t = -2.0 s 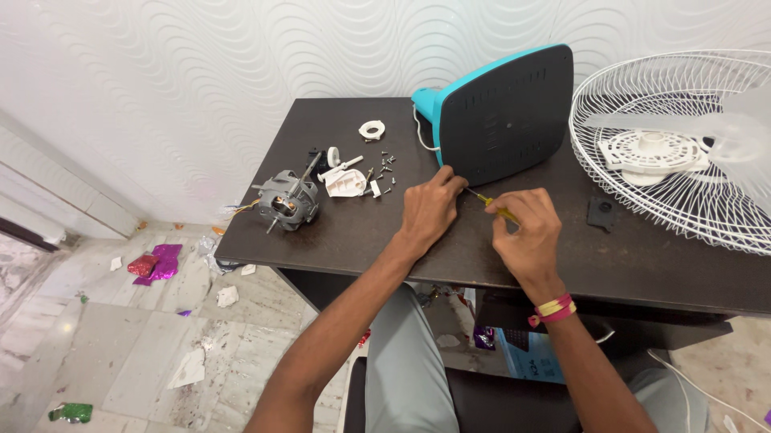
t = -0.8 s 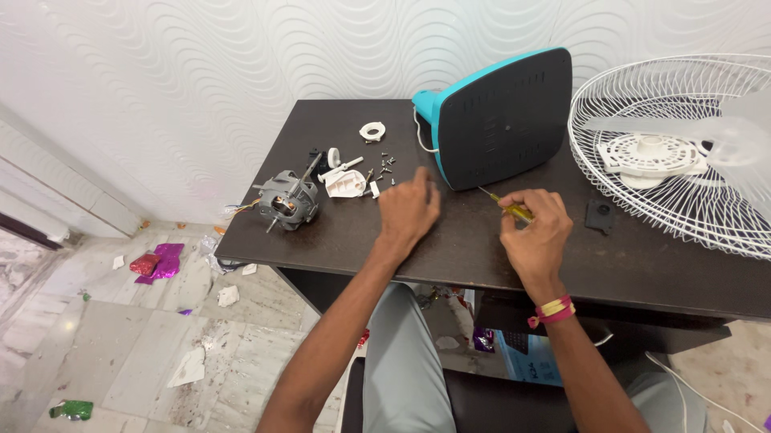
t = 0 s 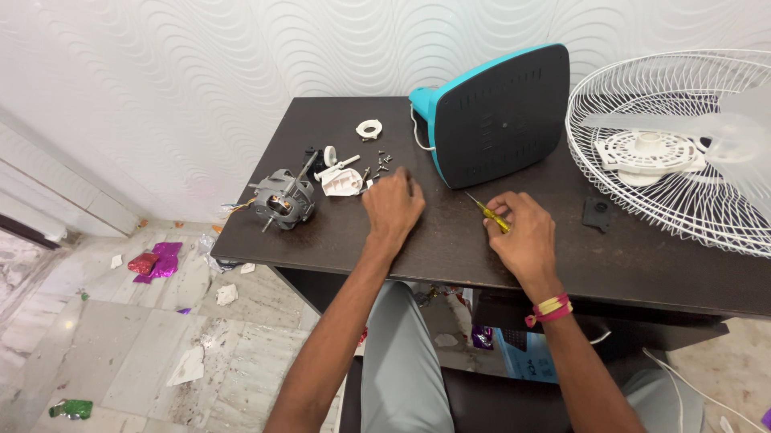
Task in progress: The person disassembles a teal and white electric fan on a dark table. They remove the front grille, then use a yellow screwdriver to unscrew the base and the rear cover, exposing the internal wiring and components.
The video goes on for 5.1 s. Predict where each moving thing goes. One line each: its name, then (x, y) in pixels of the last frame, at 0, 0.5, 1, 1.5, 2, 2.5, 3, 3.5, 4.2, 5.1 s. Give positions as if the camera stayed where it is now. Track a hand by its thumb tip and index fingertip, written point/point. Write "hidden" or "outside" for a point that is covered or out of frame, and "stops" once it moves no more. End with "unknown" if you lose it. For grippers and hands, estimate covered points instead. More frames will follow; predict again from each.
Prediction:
black base cover plate: (501, 117) (501, 117) (494, 118) (489, 127) (494, 128) (497, 134) (496, 169) (470, 171) (311, 89) (312, 115)
teal fan base: (478, 105) (478, 105) (481, 105) (485, 115) (493, 118) stops
left hand: (410, 183)/(404, 180) (440, 168)/(428, 152) (433, 156)/(433, 142) (418, 148)/(408, 137) (440, 171)/(410, 120) (436, 163)/(411, 124) (424, 167)/(424, 162) (393, 177)/(389, 177) (300, 123)/(301, 108) (349, 142)/(326, 129)
right hand: (489, 220)/(492, 209) (477, 218)/(485, 211) (500, 175)/(513, 155) (518, 117)/(575, 72) (528, 119)/(582, 100) (533, 129)/(591, 110) (547, 169)/(556, 159) (561, 162)/(562, 154) (532, 181)/(537, 174) (524, 190)/(529, 182)

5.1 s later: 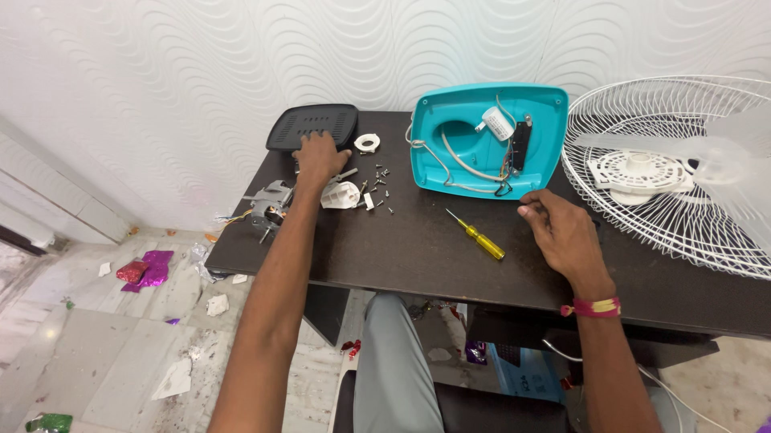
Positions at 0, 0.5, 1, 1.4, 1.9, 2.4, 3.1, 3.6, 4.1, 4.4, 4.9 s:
yellow screwdriver: (476, 235) (476, 235) (476, 235) (477, 232) (504, 209) (533, 200) (541, 200) (547, 193) (546, 177) (537, 155) (529, 166)
teal fan base: (488, 141) (488, 141) (488, 141) (494, 139) (501, 137) (500, 138) (502, 138) (501, 138) (502, 138) (504, 142) (500, 145)
left hand: (349, 155)/(326, 141) (340, 169)/(333, 155) (363, 150)/(360, 143) (427, 138)/(415, 131) (434, 156)/(423, 135) (428, 149)/(428, 144) (421, 149)/(421, 144) (439, 153)/(416, 129) (441, 150)/(427, 130) (442, 150)/(431, 133) (464, 171)/(432, 127)
right hand: (521, 208)/(526, 200) (519, 210)/(524, 203) (503, 228)/(512, 216) (489, 252)/(494, 231) (516, 216)/(516, 203) (527, 204)/(539, 193) (541, 196)/(551, 192) (545, 197)/(558, 191) (543, 178)/(550, 167) (533, 153)/(541, 144) (528, 158)/(532, 154)

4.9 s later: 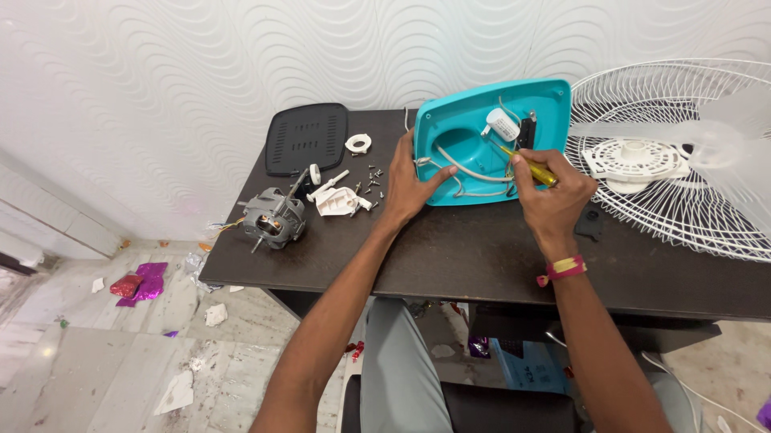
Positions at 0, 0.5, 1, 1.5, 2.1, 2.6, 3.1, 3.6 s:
left hand: (456, 169)/(421, 126) (458, 171)/(422, 126) (446, 162)/(425, 133) (435, 164)/(426, 135) stops
right hand: (520, 153)/(524, 149) (520, 151)/(521, 151) (513, 155)/(518, 153) (516, 180)/(501, 173) (509, 161)/(531, 164) (505, 170)/(507, 165) (517, 157)/(535, 158) (530, 156)/(546, 156)

